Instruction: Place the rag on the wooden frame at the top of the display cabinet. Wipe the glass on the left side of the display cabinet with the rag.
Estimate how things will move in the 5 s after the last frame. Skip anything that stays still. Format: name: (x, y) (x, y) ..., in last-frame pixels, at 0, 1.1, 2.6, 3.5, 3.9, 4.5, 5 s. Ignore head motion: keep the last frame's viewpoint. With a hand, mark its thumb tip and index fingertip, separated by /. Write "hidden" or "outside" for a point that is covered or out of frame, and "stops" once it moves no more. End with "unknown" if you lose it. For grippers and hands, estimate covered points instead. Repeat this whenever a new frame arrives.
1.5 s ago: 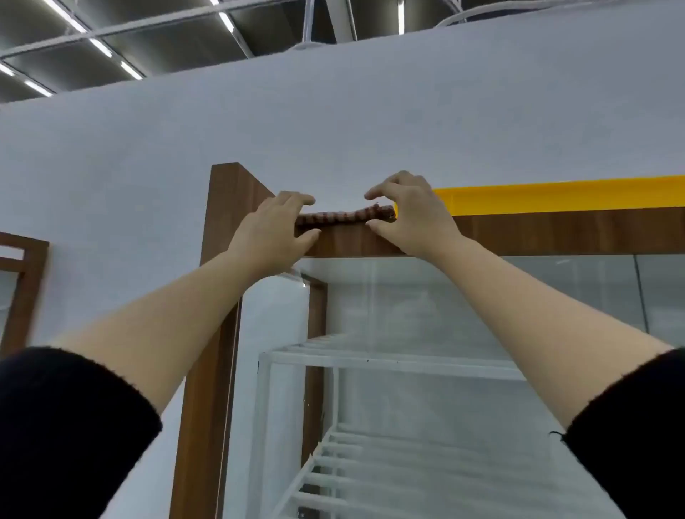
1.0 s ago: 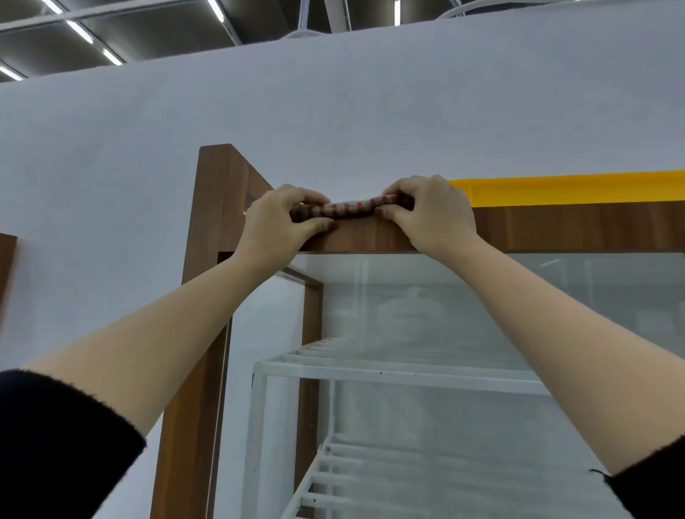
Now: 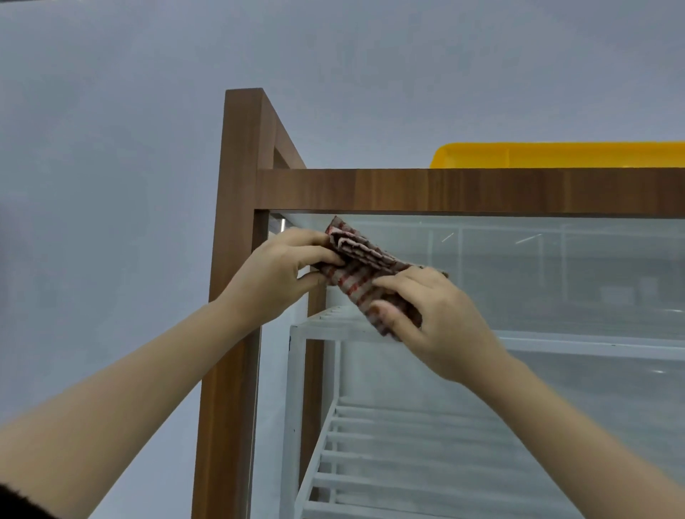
red and gray striped rag: (372, 276) (343, 280) (332, 306) (472, 300) (487, 281) (518, 304) (547, 305)
left hand: (327, 277)/(339, 257) (267, 269)/(253, 223) (251, 284)/(245, 237) (375, 303)/(359, 255) (374, 304)/(358, 254) (374, 304)/(358, 256) (495, 317)/(477, 261)
right hand: (379, 298)/(373, 283) (321, 287)/(340, 240) (310, 310)/(317, 263) (451, 301)/(464, 256) (467, 284)/(475, 238) (498, 305)/(507, 260) (519, 306)/(526, 258)

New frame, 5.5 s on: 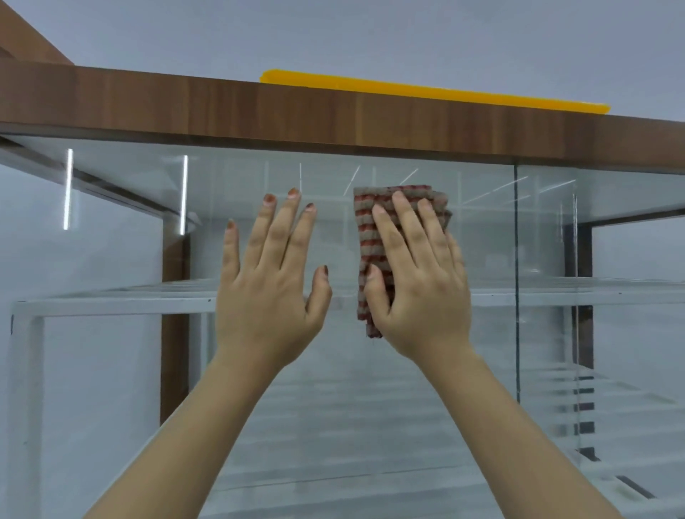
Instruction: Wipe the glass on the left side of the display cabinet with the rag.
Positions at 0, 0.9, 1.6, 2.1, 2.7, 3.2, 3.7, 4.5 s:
red and gray striped rag: (402, 258) (474, 283) (515, 276) (540, 295) (375, 370) (68, 461) (63, 417) (73, 466)
left hand: (321, 264)/(303, 203) (339, 253)/(307, 201) (405, 272)/(392, 211) (404, 272)/(392, 210) (263, 338)/(254, 269) outside outside outside
right hand: (374, 260)/(382, 206) (448, 284)/(462, 233) (485, 277)/(503, 225) (513, 294)/(536, 250) (374, 366)/(368, 316) (55, 465)/(67, 405) (17, 423)/(51, 353) (33, 474)/(46, 405)

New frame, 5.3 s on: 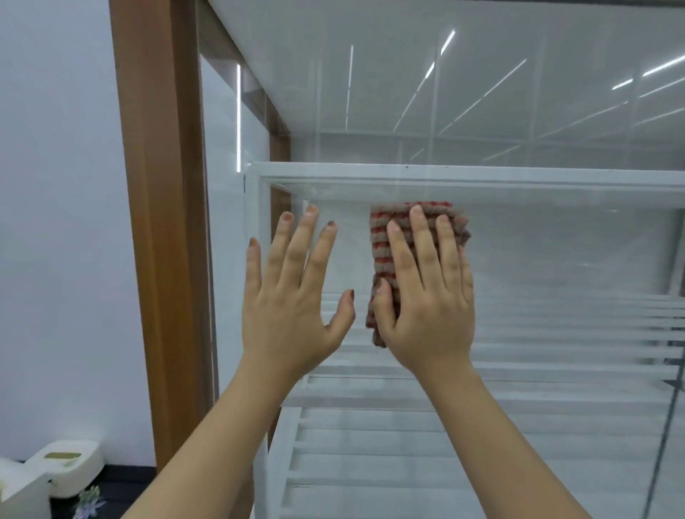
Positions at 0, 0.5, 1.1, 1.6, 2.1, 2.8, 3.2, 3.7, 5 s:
red and gray striped rag: (417, 272) (434, 286) (467, 281) (478, 293) (548, 293) (631, 272) (636, 299) outside (348, 401)
left hand: (347, 285)/(326, 217) (352, 282)/(330, 219) (353, 281)/(331, 218) (355, 282)/(330, 218) (468, 282)/(451, 220) (470, 279)/(454, 218) (560, 295)/(558, 229) (586, 295)/(584, 234) (238, 402)/(217, 338)
right hand: (386, 273)/(400, 221) (402, 287)/(415, 237) (439, 282)/(450, 231) (446, 294)/(459, 242) (516, 292)/(530, 241) (598, 272)/(618, 220) (599, 296)/(619, 246) (659, 311)/outside (344, 402)/(345, 361)

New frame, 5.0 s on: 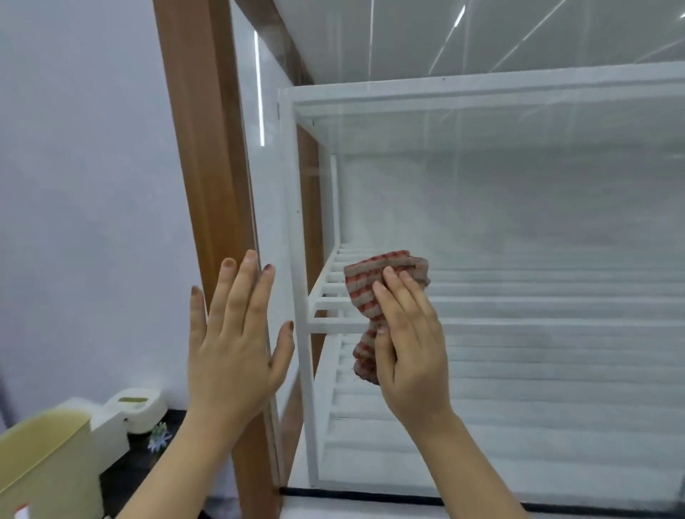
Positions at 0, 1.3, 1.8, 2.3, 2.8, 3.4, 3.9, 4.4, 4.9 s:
red and gray striped rag: (390, 314) (365, 345) (417, 332) (455, 307) (509, 318) (553, 319) (552, 335) (616, 340) outside
left hand: (286, 319)/(264, 261) (265, 328)/(243, 278) (251, 328)/(238, 278) (394, 329)/(383, 275) (397, 325)/(387, 272) (399, 325)/(388, 273) (456, 319)/(439, 265) (508, 327)/(511, 273) (546, 335)/(543, 277)
right hand: (385, 315)/(385, 278) (338, 345)/(348, 302) (390, 329)/(404, 287) (426, 305)/(440, 259) (479, 320)/(489, 274) (518, 315)/(546, 270) (517, 334)/(538, 288) (575, 336)/(605, 291) (654, 349)/outside

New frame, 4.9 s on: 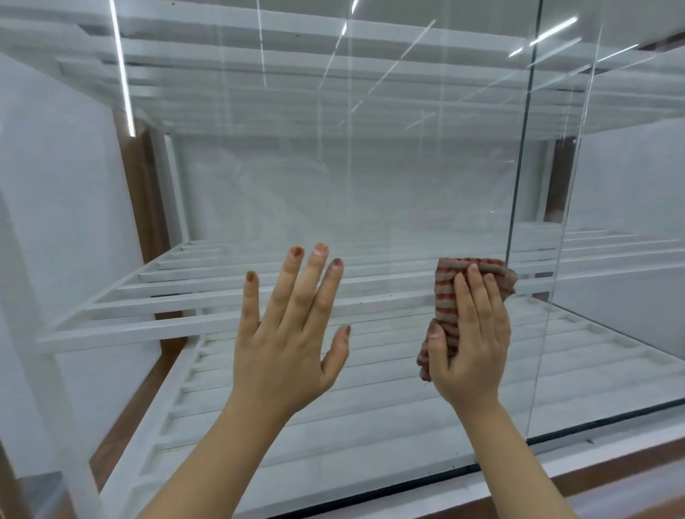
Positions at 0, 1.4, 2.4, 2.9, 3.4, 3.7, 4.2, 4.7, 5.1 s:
red and gray striped rag: (467, 317) (419, 352) (112, 500) (153, 495) (196, 474) (156, 476) (242, 472) (277, 466) (318, 460)
left hand: (339, 315)/(327, 252) (267, 352)/(256, 295) outside outside outside outside (144, 505)/(85, 448) (182, 481)/(141, 425) (181, 478)/(140, 426)
right hand: (439, 316)/(462, 273) (425, 338)/(447, 300) (68, 508)/(57, 460) (111, 494)/(111, 446) (156, 476)/(167, 423) (109, 490)/(101, 437) (203, 474)/(208, 427) (243, 466)/(251, 419) (288, 456)/(302, 411)

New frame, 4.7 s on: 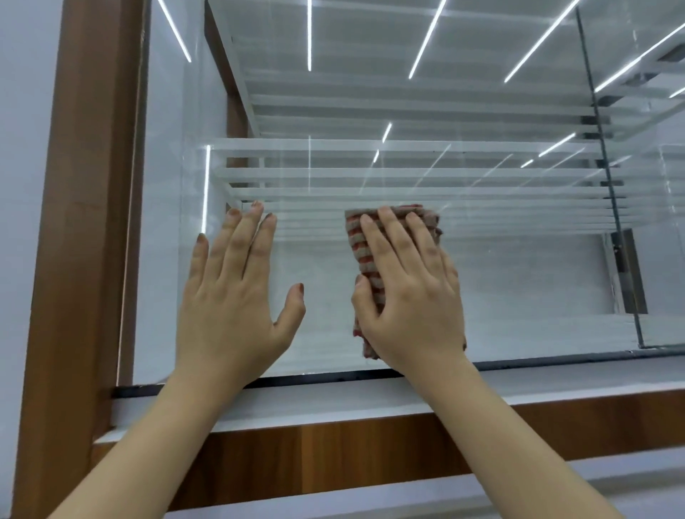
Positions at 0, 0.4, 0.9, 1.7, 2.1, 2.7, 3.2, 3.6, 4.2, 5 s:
red and gray striped rag: (398, 278) (444, 275) (474, 273) (514, 250) (506, 271) (562, 282) (646, 277) (663, 272) (666, 266) (679, 247)
left hand: (297, 283)/(268, 214) (296, 282)/(266, 215) (302, 279)/(266, 213) (427, 271)/(399, 209) (428, 272)/(398, 210) (483, 269)/(448, 205) (537, 266)/(507, 207) (539, 266)/(509, 206) (539, 268)/(508, 209) (621, 273)/(593, 217)
right hand: (362, 272)/(372, 215) (410, 268)/(422, 214) (445, 266)/(449, 213) (491, 242)/(490, 192) (481, 260)/(484, 210) (533, 275)/(531, 223) (610, 270)/(619, 219) (635, 261)/(636, 214) (647, 254)/(648, 210) (662, 242)/(656, 195)

